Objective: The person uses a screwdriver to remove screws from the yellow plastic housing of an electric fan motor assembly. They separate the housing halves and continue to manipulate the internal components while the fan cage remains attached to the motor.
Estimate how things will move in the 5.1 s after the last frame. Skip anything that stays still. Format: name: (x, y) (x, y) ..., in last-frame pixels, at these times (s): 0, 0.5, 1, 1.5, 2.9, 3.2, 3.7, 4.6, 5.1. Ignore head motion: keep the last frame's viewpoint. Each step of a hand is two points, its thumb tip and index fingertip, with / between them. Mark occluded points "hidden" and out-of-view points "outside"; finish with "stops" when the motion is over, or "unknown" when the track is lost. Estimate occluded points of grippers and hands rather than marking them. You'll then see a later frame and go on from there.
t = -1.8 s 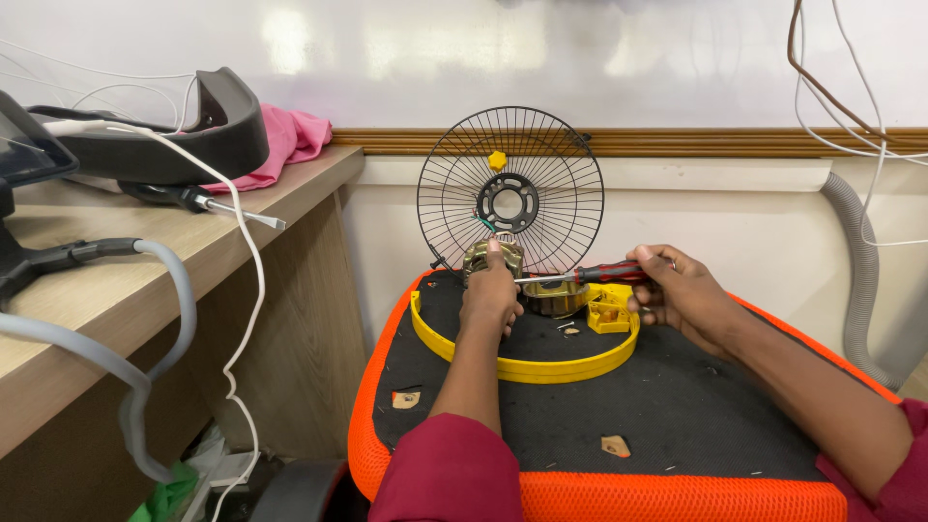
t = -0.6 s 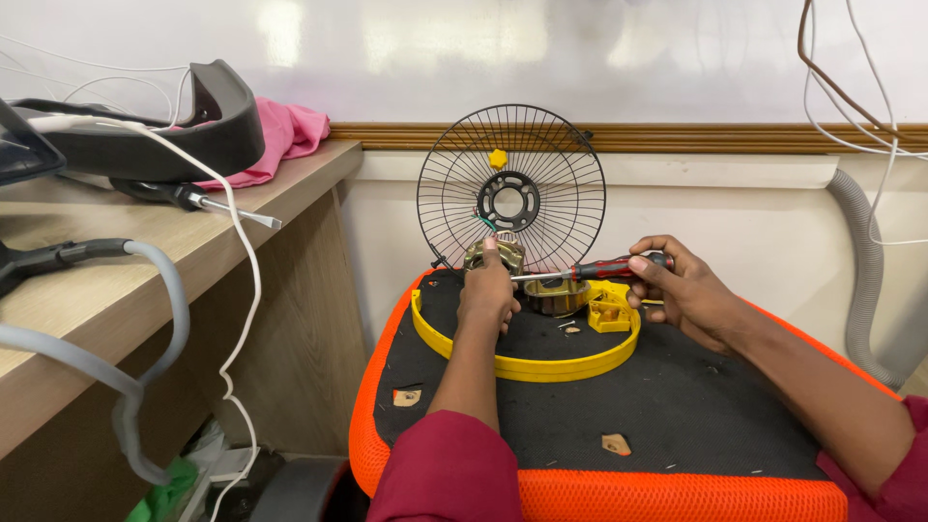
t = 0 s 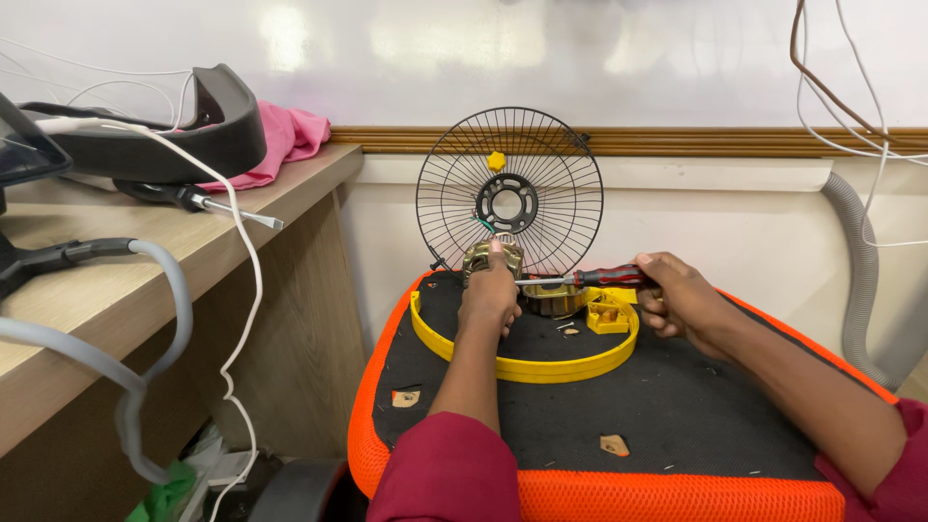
red and black screwdriver: (592, 277) (591, 280) (592, 276) (594, 282) (598, 264) (633, 262) (657, 238) (671, 258) (647, 267)
yellow plastic housing half: hidden hidden hidden hidden hidden (546, 267) (534, 264) (579, 280) (596, 295)
left hand: (493, 237)/(516, 298) (492, 238)/(511, 295) (487, 232)/(513, 292) (487, 229)/(515, 288) (502, 228)/(521, 266) (569, 245)/(553, 251) (529, 222)/(522, 247) (581, 235)/(575, 262) (609, 286)/(594, 284)
right hand: (642, 260)/(634, 279) (638, 261)/(628, 280) (642, 256)/(626, 275) (637, 259)/(633, 281) (652, 250)/(646, 252) (676, 239)/(670, 255) (698, 246)/(669, 263) (647, 255)/(640, 265) (630, 271)/(618, 281)

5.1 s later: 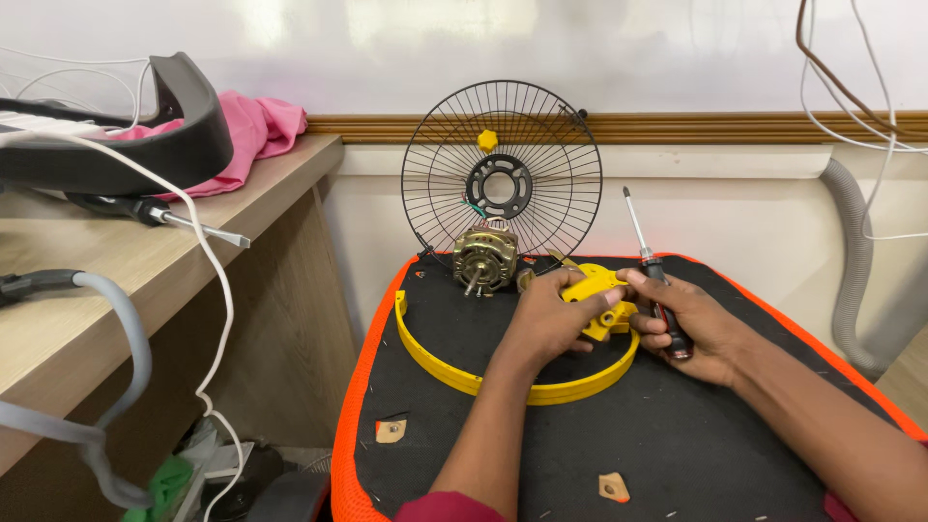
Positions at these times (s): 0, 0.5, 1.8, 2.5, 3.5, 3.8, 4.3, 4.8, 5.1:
red and black screwdriver: (654, 271) (632, 279) (635, 259) (651, 240) (648, 226) (638, 223) (642, 217) (644, 228) (652, 229)
yellow plastic housing half: (599, 302) (578, 293) (540, 274) (547, 267) (543, 273) (543, 275) (546, 269) (538, 270) (545, 276)
left hand: (614, 294)/(596, 289) (590, 278)/(575, 274) (546, 254)/(547, 252) (563, 253)/(563, 248) (551, 250)/(549, 255) (542, 249)/(534, 256) (549, 249)/(540, 251) (544, 256)/(539, 252) (550, 259)/(549, 259)
right hand: (637, 276)/(622, 285) (627, 281)/(608, 288) (651, 248)/(669, 234) (688, 212)/(706, 203) (688, 196)/(700, 183) (680, 192)/(687, 177) (692, 180)/(698, 172) (695, 189)/(702, 182) (703, 190)/(709, 183)

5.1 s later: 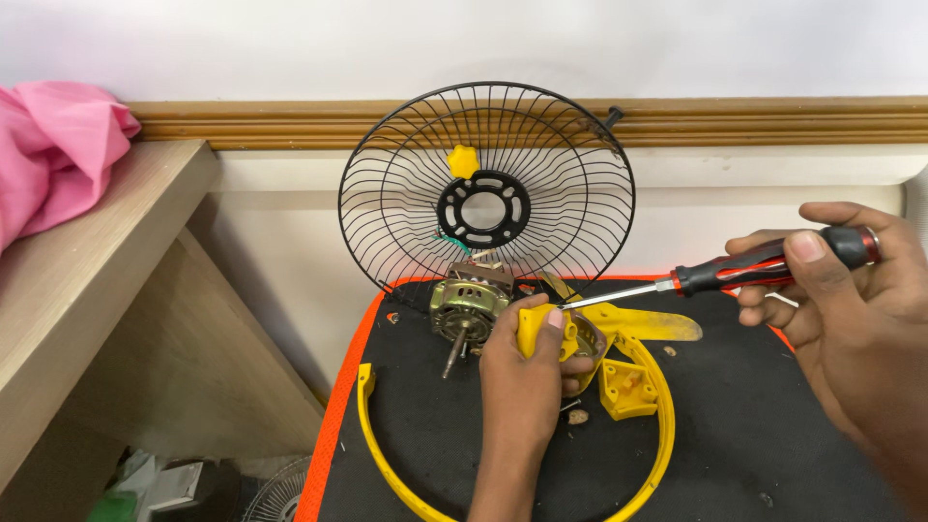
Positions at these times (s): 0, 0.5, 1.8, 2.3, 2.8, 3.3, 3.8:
red and black screwdriver: (710, 276) (697, 279) (665, 285) (664, 286) (663, 291) (674, 288) (676, 299)
left hand: (556, 312)/(550, 298) (556, 314)/(550, 303) (537, 320)/(532, 316) (537, 320)/(534, 319) (538, 322)/(532, 317) (545, 322)/(533, 311) (539, 318)/(531, 309)
right hand: (812, 235)/(813, 210) (776, 239)/(798, 206) (733, 271)/(739, 242) (725, 269)/(732, 244) (727, 266)/(734, 256) (733, 269)/(734, 260) (731, 304)/(728, 276)

